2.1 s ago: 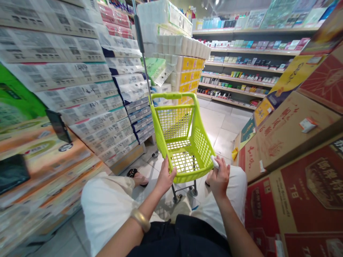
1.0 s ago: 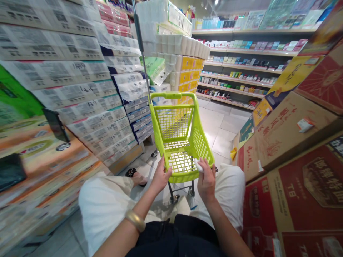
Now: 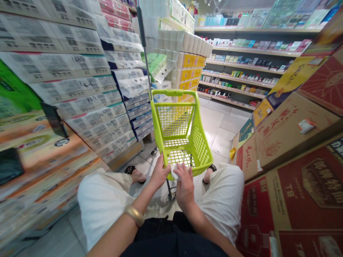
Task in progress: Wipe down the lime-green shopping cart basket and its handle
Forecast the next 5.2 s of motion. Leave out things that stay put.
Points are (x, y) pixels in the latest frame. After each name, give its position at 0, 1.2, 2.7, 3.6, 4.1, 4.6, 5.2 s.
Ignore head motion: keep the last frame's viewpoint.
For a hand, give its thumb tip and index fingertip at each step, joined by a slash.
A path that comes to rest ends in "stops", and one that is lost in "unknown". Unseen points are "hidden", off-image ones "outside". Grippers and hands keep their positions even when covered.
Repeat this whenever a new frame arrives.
lime-green shopping cart: (177, 138) (176, 139) (168, 140) stops
white wipe: (175, 171) (196, 166) (180, 163) (181, 164) (180, 171) (185, 158) (186, 156)
left hand: (169, 164)/(164, 151) (159, 162)/(159, 149) (175, 180)/(173, 179) (177, 183)/(175, 181) stops
right hand: (182, 178)/(175, 170) (199, 169)/(194, 163) (180, 166)/(174, 162) (181, 170)/(176, 169) (179, 178)/(177, 170) (186, 165)/(182, 156) (184, 160)/(183, 152)

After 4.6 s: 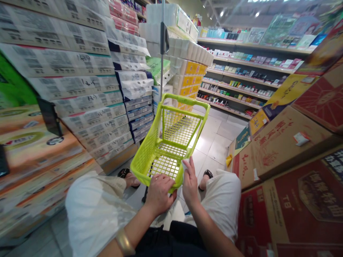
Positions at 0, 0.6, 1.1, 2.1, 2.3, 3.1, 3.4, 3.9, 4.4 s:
white wipe: (185, 163) (186, 162) (190, 151) (181, 178) (194, 155) (189, 164) (174, 181) (171, 181) (177, 170)
left hand: (175, 190)/(175, 188) (175, 190)/(175, 188) (176, 191)/(175, 189) (175, 192)/(174, 189) (175, 193)/(175, 190) (171, 191)/(171, 189) (168, 190)/(168, 188) (165, 191)/(166, 188) (164, 191)/(164, 190)
right hand: (186, 171)/(182, 162) (184, 166)/(183, 157) (190, 153)/(189, 147) (178, 189)/(179, 174) (193, 161)/(192, 151) (192, 168)/(184, 162) (179, 183)/(167, 180) (176, 187)/(164, 184) (181, 173)/(172, 169)

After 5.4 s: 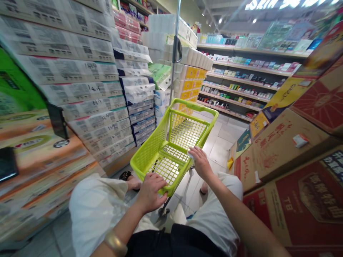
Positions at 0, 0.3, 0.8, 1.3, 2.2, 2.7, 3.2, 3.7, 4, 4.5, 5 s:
white wipe: (191, 153) (177, 178) (183, 162) (201, 144) (183, 158) (212, 137) (188, 163) (177, 171) (190, 161) (170, 180) (170, 181)
left hand: (166, 192)/(166, 190) (164, 193)/(165, 191) (162, 180)/(156, 190) (166, 182)/(167, 178) (166, 182)/(169, 179) (166, 182)/(169, 178) (168, 182)/(168, 178) (171, 176)/(171, 177) (169, 173)/(165, 183) (170, 173)/(169, 180) (171, 174)/(169, 180)
right hand: (195, 158)/(186, 153) (180, 180)/(171, 178) (186, 165)/(179, 161) (205, 148)/(197, 142) (190, 163)/(180, 155) (214, 144)/(212, 133) (192, 163)/(186, 159) (174, 178)/(167, 174) (193, 162)/(187, 157) (168, 183)/(163, 179) (171, 184)/(165, 177)

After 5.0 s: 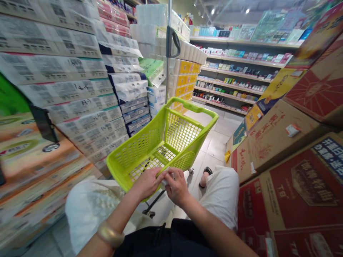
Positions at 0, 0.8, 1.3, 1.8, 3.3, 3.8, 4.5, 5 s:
lime-green shopping cart: (165, 149) (164, 149) (164, 149) (163, 149) (175, 144) (177, 145) (179, 146) (180, 147)
white wipe: (168, 178) (202, 132) (187, 146) (177, 154) (227, 131) (181, 152) (165, 157) (168, 155)
left hand: (167, 172)/(166, 177) (168, 174)/(167, 174) (167, 175)/(166, 175) (167, 176)/(167, 175) (153, 152)/(155, 155) (153, 151)/(151, 158) (155, 154)/(151, 162) (155, 155)/(152, 165)
right hand: (169, 181)/(162, 174) (206, 137)/(197, 132) (193, 150)/(183, 146) (182, 161)/(171, 157) (229, 135)/(222, 130) (184, 154)/(177, 150) (166, 160)/(160, 155) (169, 161)/(163, 155)

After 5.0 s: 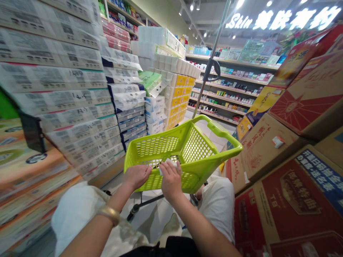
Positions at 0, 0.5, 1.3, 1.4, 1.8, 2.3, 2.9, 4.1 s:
lime-green shopping cart: (177, 157) (174, 158) (170, 153) (168, 154) (161, 157) (155, 158) (151, 160) (150, 159)
white wipe: (165, 166) (204, 159) (213, 160) (207, 164) (197, 175) (188, 176) (195, 175) (188, 149)
left hand: (151, 166)/(147, 176) (147, 164)/(142, 175) (174, 164)/(178, 151) (190, 169)/(194, 153) (184, 182)/(182, 179) (168, 182)/(174, 183) (171, 183)/(177, 181) (167, 194)/(170, 192)
right hand: (165, 173)/(159, 166) (207, 163)/(199, 158) (217, 163)/(208, 158) (212, 167)/(203, 161) (204, 174)/(192, 172) (194, 184)/(182, 177) (199, 182)/(191, 169) (193, 154)/(181, 151)

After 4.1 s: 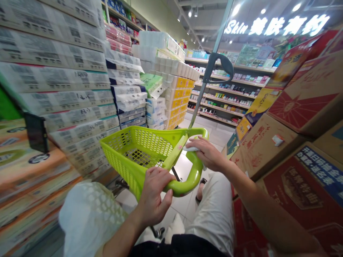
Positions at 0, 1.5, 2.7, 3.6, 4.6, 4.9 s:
white wipe: (191, 147) (196, 141) (174, 189) (199, 136) (194, 149) (206, 150)
left hand: (173, 189)/(176, 187) (167, 193)/(171, 191) (162, 190)/(167, 192) (161, 190)/(167, 192) (149, 196)/(155, 201) (137, 182)/(144, 195)
right hand: (196, 151)/(185, 149) (201, 139)/(196, 139) (178, 204)/(169, 197) (199, 136)/(192, 137) (198, 145)/(188, 146) (207, 144)/(199, 148)

